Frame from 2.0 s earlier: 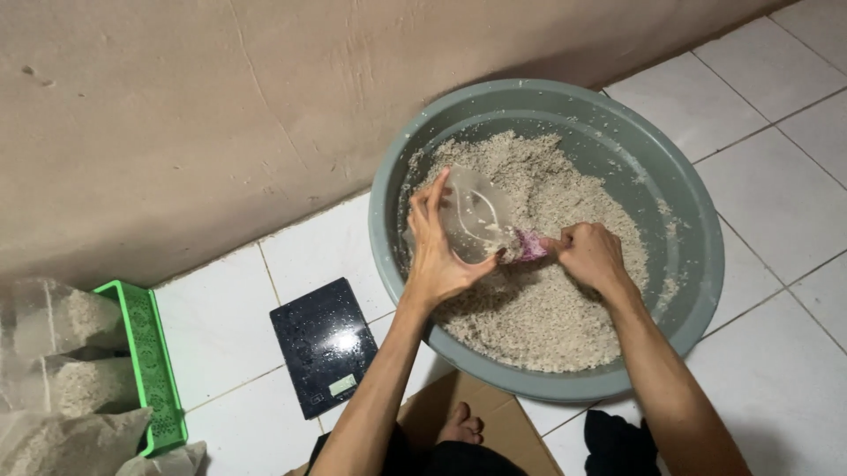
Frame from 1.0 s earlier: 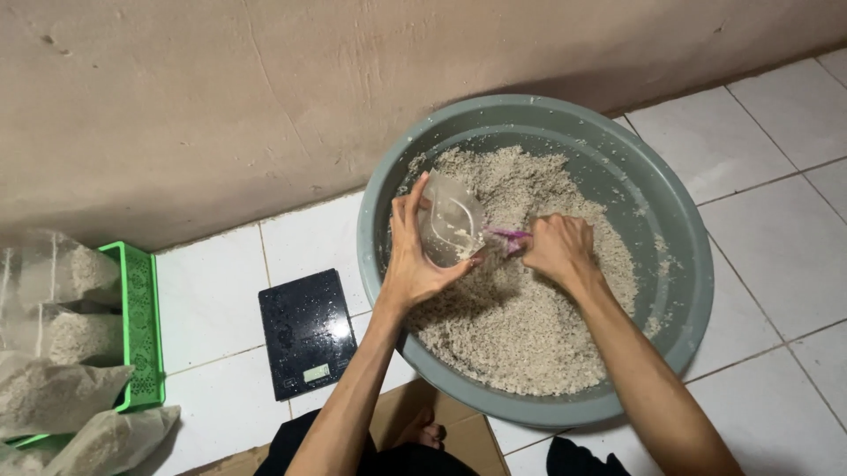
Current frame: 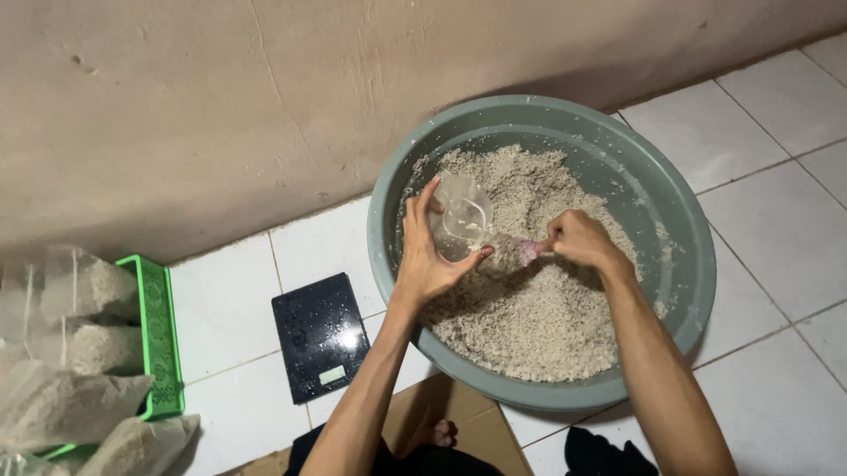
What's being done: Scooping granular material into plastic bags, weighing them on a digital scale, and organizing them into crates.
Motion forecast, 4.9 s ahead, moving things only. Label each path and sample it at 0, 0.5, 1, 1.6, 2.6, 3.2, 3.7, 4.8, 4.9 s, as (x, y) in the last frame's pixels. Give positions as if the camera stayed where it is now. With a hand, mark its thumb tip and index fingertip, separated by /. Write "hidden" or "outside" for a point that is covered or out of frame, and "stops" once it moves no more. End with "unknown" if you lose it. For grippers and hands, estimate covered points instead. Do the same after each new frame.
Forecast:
clear plastic bag: (462, 216) (455, 224) (463, 228) (446, 235) (449, 233) (458, 227) (459, 226) (463, 231) (467, 225)
purple plastic scoop: (527, 250) (566, 172) (519, 194) (456, 207) (461, 202) (552, 284) (559, 283) (491, 198) (509, 183)
left hand: (493, 251)/(439, 176) (490, 262)/(430, 180) (487, 269)/(446, 189) (481, 268)/(432, 183) (479, 264)/(431, 187) (480, 253)/(444, 192) (486, 262)/(442, 182) (478, 268)/(452, 188) (476, 266)/(448, 188)
right hand: (543, 250)/(554, 253) (583, 168)/(606, 188) (550, 186)/(576, 188) (484, 204)/(494, 191) (504, 200)/(520, 199) (579, 281)/(591, 274) (582, 287)/(592, 293) (540, 205)/(545, 193) (553, 206)/(565, 183)

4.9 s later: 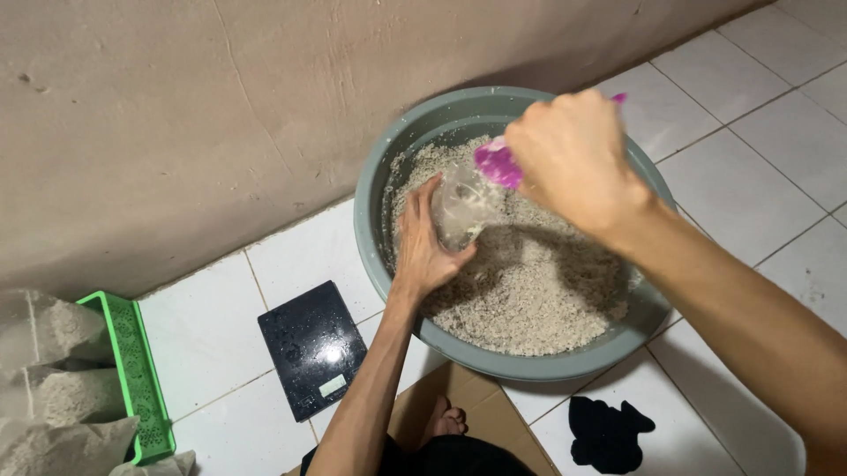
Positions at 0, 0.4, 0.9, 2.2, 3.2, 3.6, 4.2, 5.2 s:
clear plastic bag: (464, 208) (458, 201) (457, 200) (459, 210) (462, 212) (464, 211) (447, 202) (453, 204)
purple plastic scoop: (502, 163) (534, 165) (516, 220) (487, 180) (529, 177) (535, 198) (520, 256) (552, 202)
right hand: (545, 179)/(554, 156) (556, 170)/(569, 161) (534, 227)/(539, 221) (517, 167)/(525, 168) (591, 161)/(602, 162) (601, 181)/(613, 189) (553, 252)/(559, 244) (587, 201)/(592, 211)

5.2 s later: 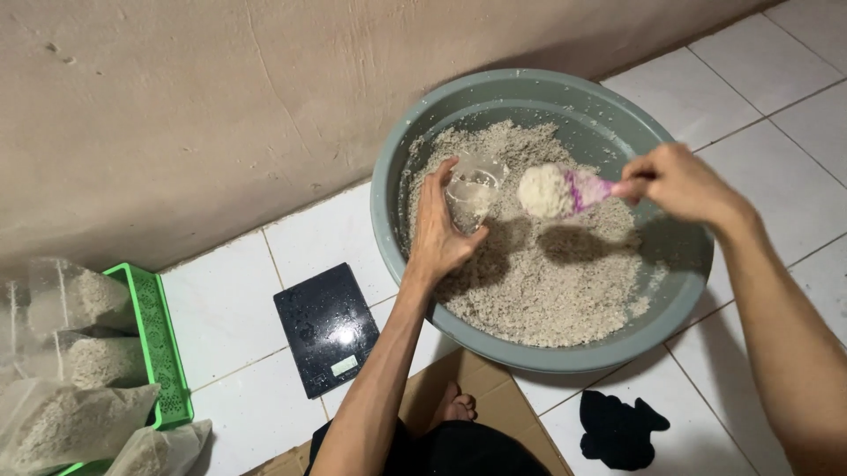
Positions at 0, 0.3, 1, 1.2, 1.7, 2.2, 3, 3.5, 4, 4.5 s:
purple plastic scoop: (578, 190) (556, 151) (517, 142) (512, 193) (520, 257) (561, 177) (459, 175) (531, 155) (602, 192) (602, 192)
left hand: (495, 226)/(453, 158) (501, 230)/(455, 156) (486, 227)/(446, 158) (475, 221)/(436, 157) (476, 219)/(441, 152) (489, 217)/(445, 157) (493, 226)/(459, 154) (493, 227)/(459, 153) (494, 224)/(465, 162) (504, 203)/(477, 148)
right hand: (616, 190)/(621, 201) (586, 139)/(601, 145) (583, 128)/(613, 150) (552, 190)/(565, 181) (548, 260)/(548, 261) (612, 179)/(613, 183) (548, 156)/(565, 156) (580, 177)/(602, 155) (522, 238)/(516, 198) (483, 243)/(474, 220)

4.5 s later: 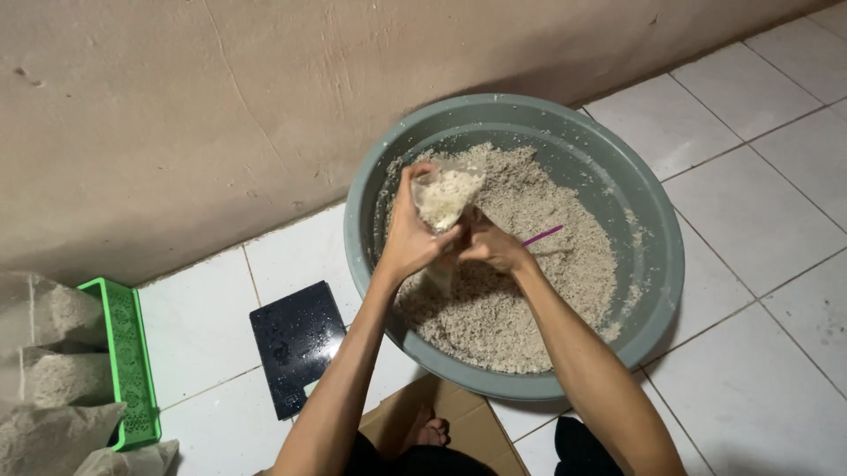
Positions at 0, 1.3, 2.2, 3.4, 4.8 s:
clear plastic bag: (445, 205) (473, 187) (489, 191) (496, 192) (506, 188)
left hand: (463, 229)/(436, 176) (455, 209)/(453, 205) (494, 252)/(467, 186) (502, 268)/(470, 218) (502, 263)/(477, 206)
right hand: (451, 265)/(443, 242) (475, 205)/(486, 160) (491, 195)/(496, 161) (506, 177)/(502, 172) (510, 169)/(526, 163)

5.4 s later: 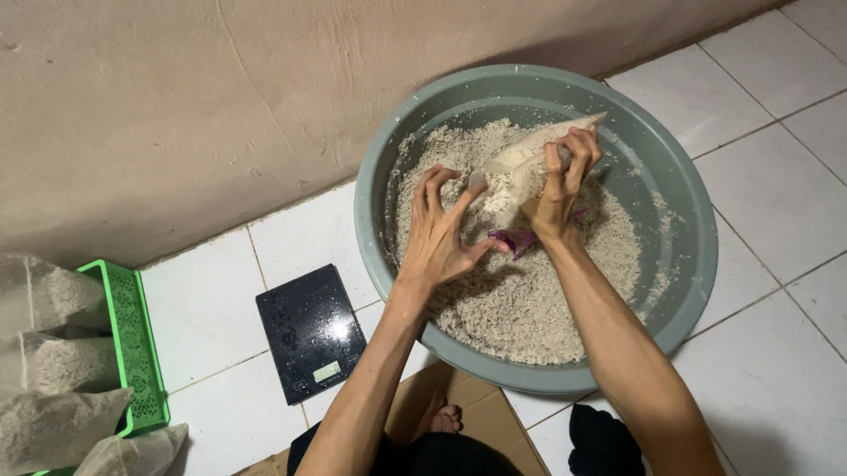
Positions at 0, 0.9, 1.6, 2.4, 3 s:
clear plastic bag: (523, 169) (515, 165) (514, 165) (512, 164) (518, 144)
left hand: (510, 247)/(488, 190) (520, 260)/(512, 193) (515, 245)/(489, 182) (480, 197)/(460, 203) (472, 189)/(459, 184)
right hand: (535, 145)/(541, 145) (505, 165)/(531, 141) (498, 169)/(526, 138) (505, 162)/(533, 133) (474, 173)/(519, 156)

